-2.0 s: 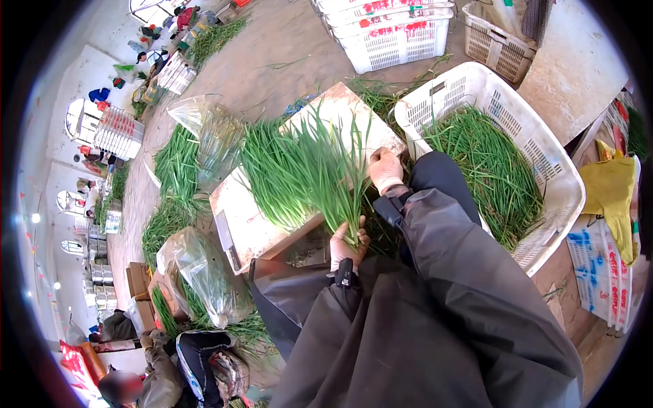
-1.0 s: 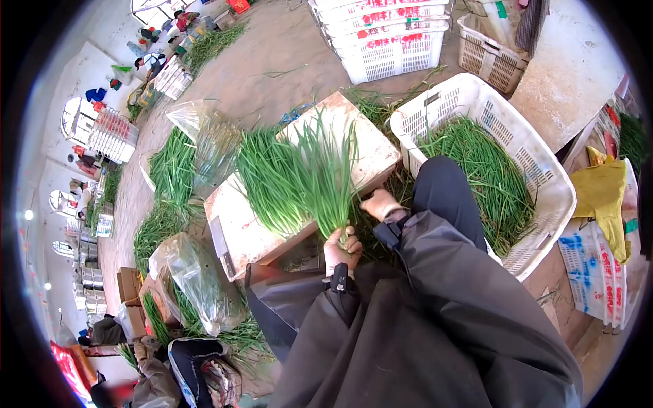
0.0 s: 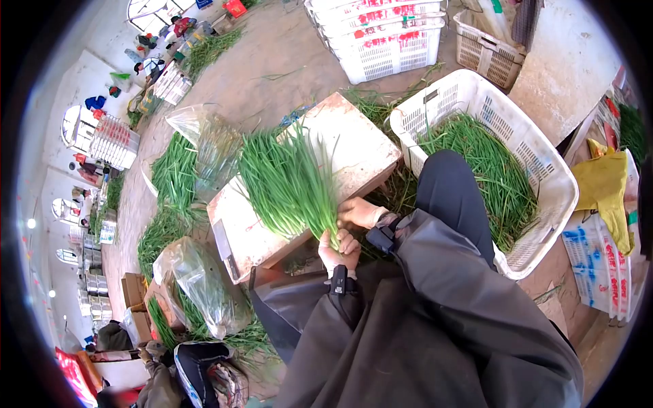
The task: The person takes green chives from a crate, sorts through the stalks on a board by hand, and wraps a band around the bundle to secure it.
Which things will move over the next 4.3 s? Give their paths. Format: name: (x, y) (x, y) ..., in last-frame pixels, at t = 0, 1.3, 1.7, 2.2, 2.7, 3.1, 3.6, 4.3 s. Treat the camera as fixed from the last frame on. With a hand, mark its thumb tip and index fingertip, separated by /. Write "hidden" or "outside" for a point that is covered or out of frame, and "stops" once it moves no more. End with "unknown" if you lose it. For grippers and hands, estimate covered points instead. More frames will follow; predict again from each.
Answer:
bunch of green chives: (312, 189) (313, 189) (316, 183) (319, 181) (317, 181) (320, 184) (317, 179) (345, 164)
left hand: (325, 229)/(338, 223) (323, 227)/(335, 224) (326, 223)/(344, 218) (342, 222)/(347, 219) (341, 223)/(347, 220) (346, 222)/(350, 219) (336, 219)/(344, 218) (343, 218)/(334, 218)
right hand: (336, 216)/(333, 217) (337, 200)/(341, 206) (333, 209)/(337, 202) (345, 207)/(347, 205) (348, 206)/(352, 204) (347, 205)/(350, 204) (364, 166)/(371, 164) (354, 202)/(351, 205)

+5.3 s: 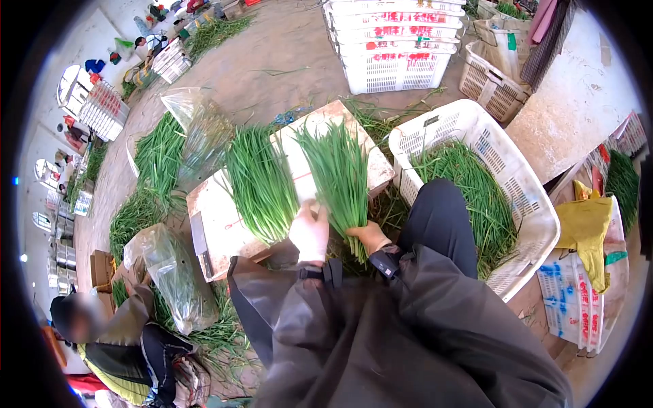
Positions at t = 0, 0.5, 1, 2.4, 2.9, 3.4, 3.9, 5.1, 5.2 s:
bunch of green chives: (340, 182) (343, 185) (348, 177) (324, 194) (360, 188) (351, 86) (317, 121) (250, 182) (250, 179)
left hand: (326, 208)/(314, 201) (287, 177)/(290, 172) (315, 266)/(312, 256) (334, 251)/(334, 241) (354, 263)/(340, 247) (338, 256)/(324, 237) (336, 201)/(302, 174) (244, 204)/(236, 210) (249, 199)/(237, 206)
right hand: (347, 230)/(346, 226) (349, 239)/(351, 233) (349, 223)/(346, 221) (372, 218)/(372, 219) (336, 222)/(338, 221) (319, 150)/(324, 137) (305, 174)/(307, 164) (265, 192)/(268, 184) (265, 197)/(267, 189)

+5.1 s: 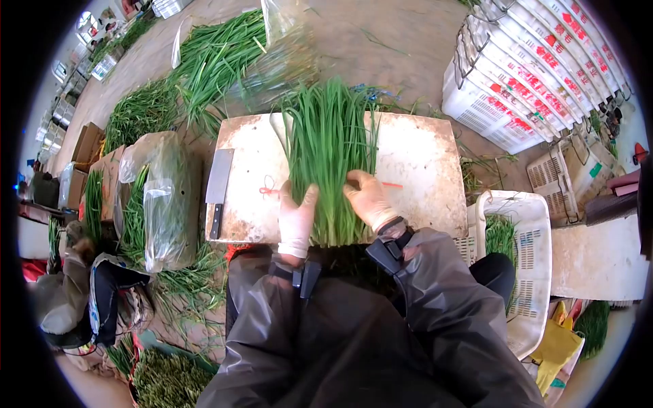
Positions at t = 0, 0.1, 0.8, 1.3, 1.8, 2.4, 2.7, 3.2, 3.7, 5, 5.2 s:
bunch of green chives: (331, 161) (333, 158) (333, 155) (332, 154) (339, 159) (374, 175) (373, 175) (375, 178) stops
thin red band: (278, 191) (278, 191) (278, 191) (287, 187) (364, 203) (344, 193) (379, 216) (343, 194) (331, 191) (370, 216) (374, 216)
left hand: (314, 188)/(292, 182) (326, 186)/(296, 179) (354, 200)/(303, 169) (350, 204)/(310, 165) (352, 207)/(317, 167) (382, 222)/(358, 187) (377, 221)/(356, 187) (383, 238)/(357, 192) (313, 204)/(310, 188) (322, 221)/(317, 211) (324, 222)/(323, 208)
right hand: (343, 185)/(349, 174) (339, 190)/(344, 180) (361, 196)/(357, 186) (358, 202)/(356, 192) (383, 207)/(378, 207) (378, 223)/(379, 218) stops

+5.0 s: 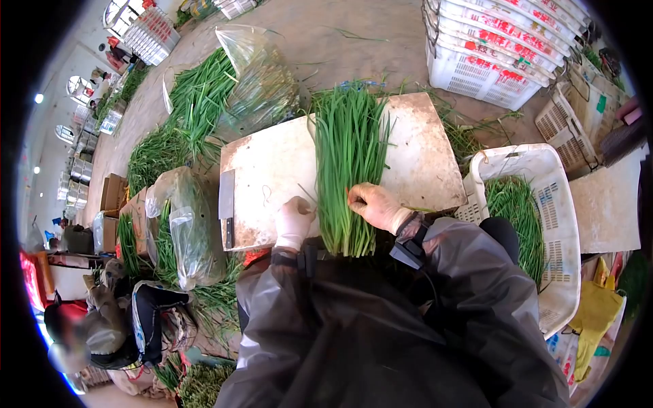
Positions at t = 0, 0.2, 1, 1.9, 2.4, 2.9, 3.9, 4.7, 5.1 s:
bunch of green chives: (349, 168) (349, 168) (351, 171) (354, 173) (354, 171) (359, 172) stops
thin red band: (354, 202) (356, 200) (342, 197) (347, 201) (351, 200) (364, 196) (378, 192) (390, 193) (390, 193)
left hand: (313, 215)/(306, 207) (311, 215)/(307, 203) (342, 205)/(339, 186) (351, 208)/(350, 192) (349, 202)/(347, 202) (318, 194)/(319, 192) (379, 202)/(380, 177) (380, 195)/(375, 193) (379, 195)/(375, 194)
right hand: (351, 205)/(353, 200) (352, 204)/(354, 200) (352, 208)/(353, 203) (358, 207)/(360, 204) (357, 203)/(359, 198) (378, 186)/(377, 189) (384, 182)/(381, 188) (404, 181)/(402, 188) (408, 178)/(408, 184)

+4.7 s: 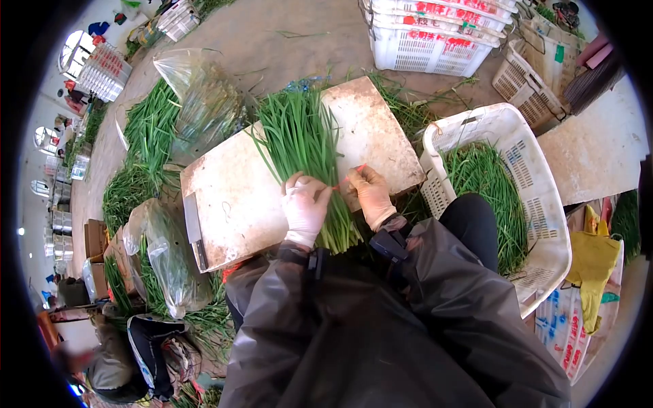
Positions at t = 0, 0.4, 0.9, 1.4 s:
right hand: (350, 171)/(349, 178) (353, 167)/(354, 173) (344, 227)/(352, 217) (349, 225)/(351, 216)

